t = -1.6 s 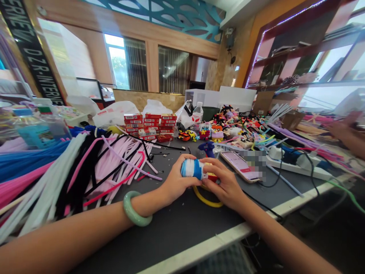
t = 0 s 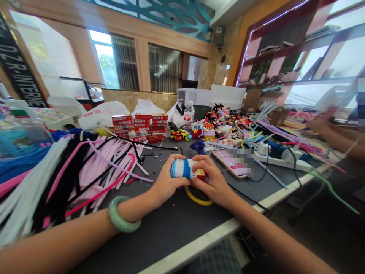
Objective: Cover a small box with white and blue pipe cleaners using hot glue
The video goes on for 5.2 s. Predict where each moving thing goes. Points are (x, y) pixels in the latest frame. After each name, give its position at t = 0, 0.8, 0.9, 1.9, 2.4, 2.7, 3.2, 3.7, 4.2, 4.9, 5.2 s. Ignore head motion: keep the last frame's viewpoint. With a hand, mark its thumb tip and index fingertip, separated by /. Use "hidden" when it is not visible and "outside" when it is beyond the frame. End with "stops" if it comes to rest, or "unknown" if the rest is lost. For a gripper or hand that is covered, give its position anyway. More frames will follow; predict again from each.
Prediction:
small box wrapped in white and blue pipe cleaners: (185, 169) (185, 168) (185, 169) (184, 169) (184, 169) (186, 167) (187, 165) (186, 170) (184, 167) (190, 166) (192, 166)
left hand: (189, 183)/(185, 162) (189, 183)/(184, 162) (189, 183)/(184, 162) (188, 182)/(183, 161) (189, 181)/(183, 160) (192, 180)/(183, 158) (188, 167)/(179, 153) (193, 173)/(183, 159) (190, 174)/(175, 160) (186, 180)/(184, 157) (189, 185)/(192, 156)
right hand: (193, 177)/(193, 175) (193, 178)/(191, 175) (194, 177)/(191, 175) (192, 177)/(187, 169) (192, 176)/(187, 168) (194, 174)/(195, 154) (192, 176)/(195, 155) (193, 179)/(188, 163) (190, 179)/(195, 158) (204, 170)/(197, 166) (203, 172)/(195, 171)

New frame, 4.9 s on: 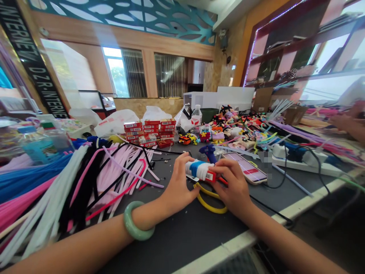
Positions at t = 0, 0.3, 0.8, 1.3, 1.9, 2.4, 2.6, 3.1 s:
small box wrapped in white and blue pipe cleaners: (201, 171) (203, 172) (205, 176) (203, 177) stops
left hand: (197, 186)/(195, 162) (201, 191)/(203, 161) (200, 185)/(211, 169) (202, 188)/(207, 166) (169, 151)/(168, 142) (120, 160)/(119, 154) (100, 159)/(94, 146) (1, 154)/outside
right hand: (216, 175)/(208, 171) (215, 177)/(207, 176) (213, 176)/(206, 176) (207, 179)/(203, 176) (204, 180)/(206, 173) (205, 180)/(206, 173) (205, 183)/(207, 176) (206, 184)/(206, 177)

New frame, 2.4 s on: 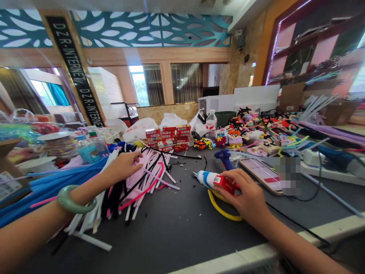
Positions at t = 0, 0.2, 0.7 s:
left hand: (143, 163)/(142, 157) (129, 161)/(124, 150) (70, 156)/(64, 148)

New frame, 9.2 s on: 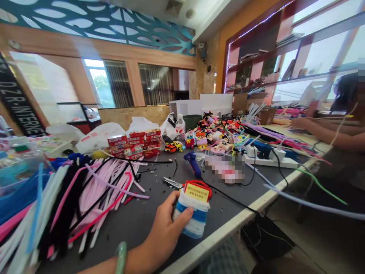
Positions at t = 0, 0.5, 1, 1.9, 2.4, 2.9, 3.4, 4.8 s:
small box wrapped in white and blue pipe cleaners: (193, 209) (182, 203) (182, 213) (184, 218) (185, 217) (183, 211) (178, 198) (177, 190)
dark blue hot glue gun: (192, 161) (192, 161) (192, 161) (192, 161) (192, 161) (192, 161) (190, 158) (217, 176)
pale blue pipe cleaner: hidden (228, 209) (211, 199) (181, 206) (169, 209) stops
left hand: (193, 206)/(192, 201) (179, 196)/(179, 189) (188, 210)/(176, 186) (188, 206)/(182, 199) (193, 207)/(182, 200) (190, 201)/(180, 196) (184, 193)/(174, 185) (182, 194)/(170, 186)

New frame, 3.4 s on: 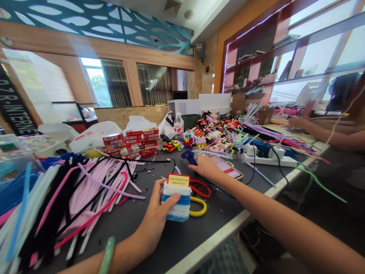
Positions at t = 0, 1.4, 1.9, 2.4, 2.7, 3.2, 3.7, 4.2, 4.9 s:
small box wrapped in white and blue pipe cleaners: (177, 197) (175, 189) (173, 185) (173, 184) (174, 185) (170, 185) (169, 182) (169, 179) (164, 174)
dark blue hot glue gun: (189, 157) (217, 174) (227, 173) (233, 177) (229, 180) (219, 184) (218, 181) (219, 181) (218, 168)
left hand: (182, 192)/(172, 184) (180, 193)/(168, 185) (175, 193)/(166, 179) (174, 192)/(166, 181) (176, 194)/(168, 183) (167, 190)/(169, 181) (166, 188)/(167, 179) (167, 186)/(167, 176) (162, 180)/(160, 171)
right hand: (191, 166)/(193, 162) (216, 188)/(226, 198) (219, 189)/(223, 187) (217, 188)/(216, 184) (215, 190)/(213, 188) (208, 197)/(209, 200) (208, 194)/(204, 195) (211, 193)/(206, 194) (209, 181)/(206, 186)

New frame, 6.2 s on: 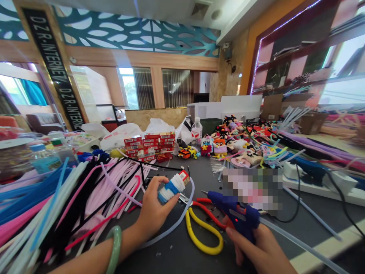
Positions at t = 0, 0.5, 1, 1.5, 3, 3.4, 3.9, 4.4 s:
small box wrapped in white and blue pipe cleaners: (173, 186) (174, 188) (174, 188) (175, 190) (175, 183) (178, 181) (173, 178) (179, 181)
dark blue hot glue gun: (236, 213) (235, 213) (238, 212) (237, 211) (244, 211) (251, 210) stops
left hand: (175, 193)/(169, 185) (175, 194)/(168, 186) (175, 194)/(168, 186) (175, 196)/(170, 187) (176, 191)/(169, 180) (175, 188)/(168, 180) (170, 178)/(165, 175) (173, 180)/(171, 175)
right hand: (225, 227)/(223, 235) (225, 225)/(221, 227) (226, 221)/(220, 222) (224, 222)/(220, 225) (232, 221)/(235, 239) (232, 220)/(230, 223) stops

